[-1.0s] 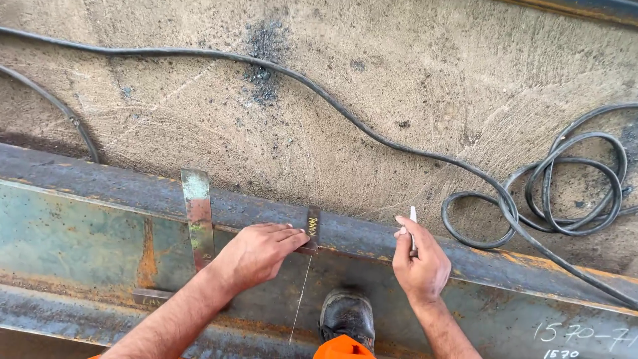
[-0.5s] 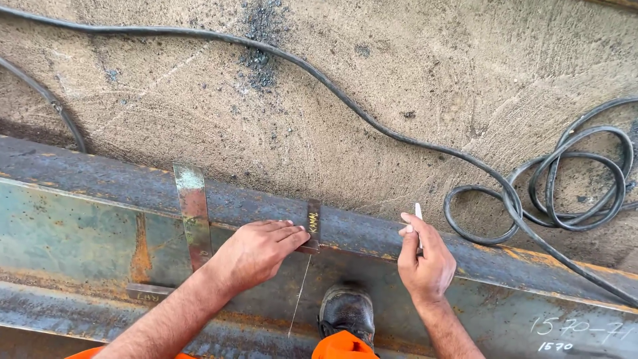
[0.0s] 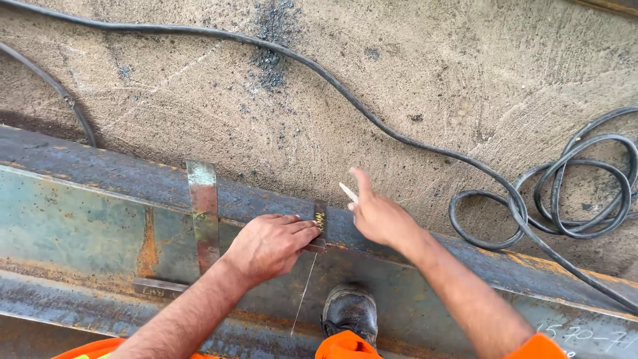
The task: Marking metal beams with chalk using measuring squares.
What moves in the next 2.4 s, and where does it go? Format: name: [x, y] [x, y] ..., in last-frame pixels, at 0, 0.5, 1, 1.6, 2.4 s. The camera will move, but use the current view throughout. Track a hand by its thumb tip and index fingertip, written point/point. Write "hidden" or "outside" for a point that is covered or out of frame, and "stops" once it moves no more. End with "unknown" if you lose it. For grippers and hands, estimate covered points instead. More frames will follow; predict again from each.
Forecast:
white chalk stick: [350, 193] [340, 207] [338, 208] [346, 204] [375, 271]
right hand: [354, 203]/[359, 174] [342, 207]/[347, 203] [338, 209]/[336, 207] [343, 208]/[345, 206] [387, 271]/[374, 271]

